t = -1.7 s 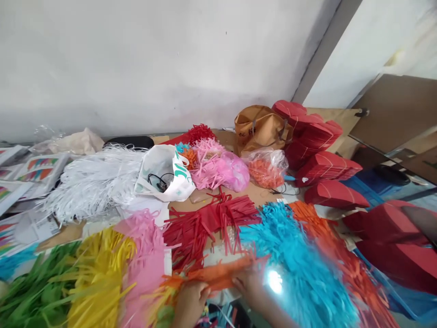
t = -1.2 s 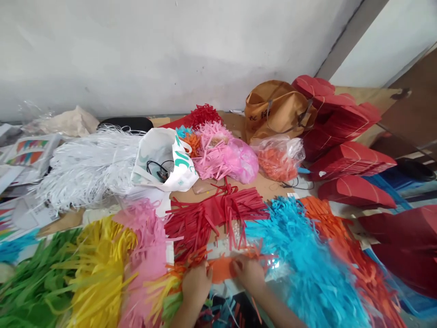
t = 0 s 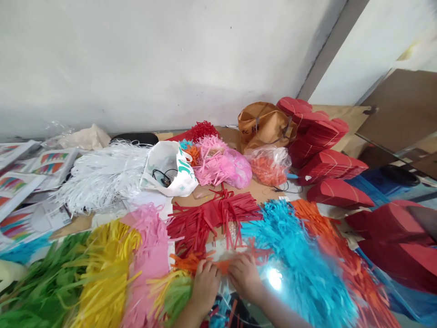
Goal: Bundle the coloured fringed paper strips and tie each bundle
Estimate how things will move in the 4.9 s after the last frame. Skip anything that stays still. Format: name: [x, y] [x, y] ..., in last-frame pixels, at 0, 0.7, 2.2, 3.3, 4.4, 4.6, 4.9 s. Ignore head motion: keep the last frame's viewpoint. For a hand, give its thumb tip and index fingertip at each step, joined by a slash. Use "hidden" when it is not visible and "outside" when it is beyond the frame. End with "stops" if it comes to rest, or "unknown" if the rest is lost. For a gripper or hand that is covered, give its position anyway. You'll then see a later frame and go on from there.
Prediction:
left hand: [218, 272]/[220, 273] [217, 282]/[214, 270] [207, 272]/[212, 269] [213, 264]/[216, 263] [210, 266]/[213, 267] [214, 269]/[217, 269] [218, 265]/[220, 266]
right hand: [228, 271]/[227, 269] [233, 277]/[230, 271] [231, 262]/[232, 262] [224, 259]/[225, 258] [234, 258]/[235, 258] [229, 262]/[230, 263] [228, 260]/[229, 260]

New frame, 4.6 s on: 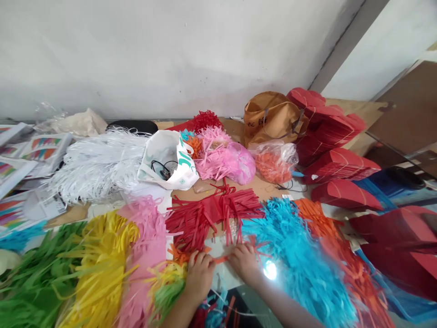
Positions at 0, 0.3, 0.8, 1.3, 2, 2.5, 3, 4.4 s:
orange fringed paper sheet: [220, 260] [221, 258] [222, 261] [222, 259] [232, 315] [218, 320] [205, 299] hidden
left hand: [213, 265]/[216, 265] [217, 262]/[219, 262] [211, 263]/[215, 265] [213, 263]/[219, 261] [216, 298]/[221, 294] [214, 310]/[220, 301] [192, 277]/[198, 280] [215, 308]/[217, 308]
right hand: [228, 258]/[229, 260] [227, 256]/[228, 256] [231, 254]/[234, 256] [230, 256]/[230, 258] [220, 303]/[221, 306] [218, 303]/[220, 295] unknown

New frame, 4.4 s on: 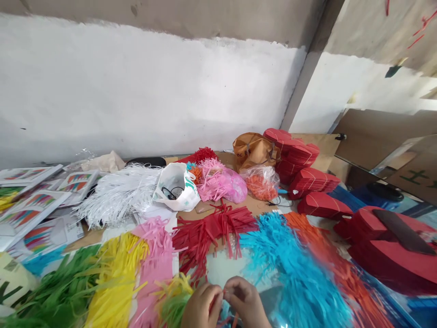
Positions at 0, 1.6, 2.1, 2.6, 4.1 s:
right hand: [223, 295]/[225, 292] [231, 252]/[230, 249] [245, 251]/[242, 251] [233, 272]/[230, 272] [225, 294]/[225, 293]

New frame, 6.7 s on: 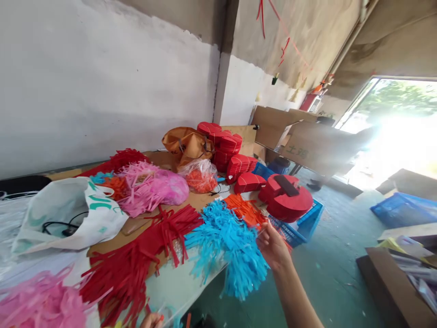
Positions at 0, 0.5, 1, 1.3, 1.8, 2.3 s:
thin white tie cord: hidden [174, 327] outside outside outside outside
right hand: [269, 221]/[266, 224] [178, 304]/outside [168, 321]/outside [174, 321]/outside outside outside

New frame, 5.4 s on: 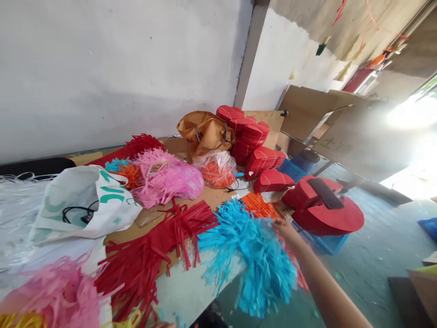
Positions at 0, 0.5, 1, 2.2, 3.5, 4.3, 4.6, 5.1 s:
blue fringed paper sheet: [246, 239] [227, 231] [169, 298] [181, 299] [174, 310] [174, 299] [172, 301] [174, 304]
right hand: [269, 222]/[268, 227] [222, 192]/[220, 193] [181, 322]/[181, 324] [198, 307]/[190, 300] [182, 295]/[185, 293] [183, 305]/[176, 302] [184, 295]/[187, 293] [183, 292]/[187, 285]

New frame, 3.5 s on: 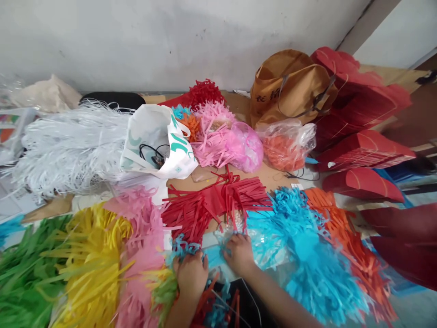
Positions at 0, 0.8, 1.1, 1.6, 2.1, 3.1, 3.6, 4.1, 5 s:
blue fringed paper sheet: [214, 256] [215, 249] [214, 250] [215, 253] [217, 247] [223, 255] [221, 253] [224, 253] [226, 256]
left hand: [203, 255]/[202, 258] [214, 266]/[213, 257] [204, 261]/[208, 260] [204, 251]/[202, 256] [217, 261]/[215, 257] [211, 256]/[211, 261] [218, 268]/[220, 261] [217, 264]/[220, 259] [218, 268]/[227, 261]
right hand: [223, 250]/[227, 250] [225, 261]/[221, 256] [227, 253]/[229, 253] [225, 249]/[229, 246] [223, 250]/[225, 254] [234, 252]/[237, 253] [230, 259]/[231, 257] [232, 253]/[230, 255] [233, 257]/[233, 258]

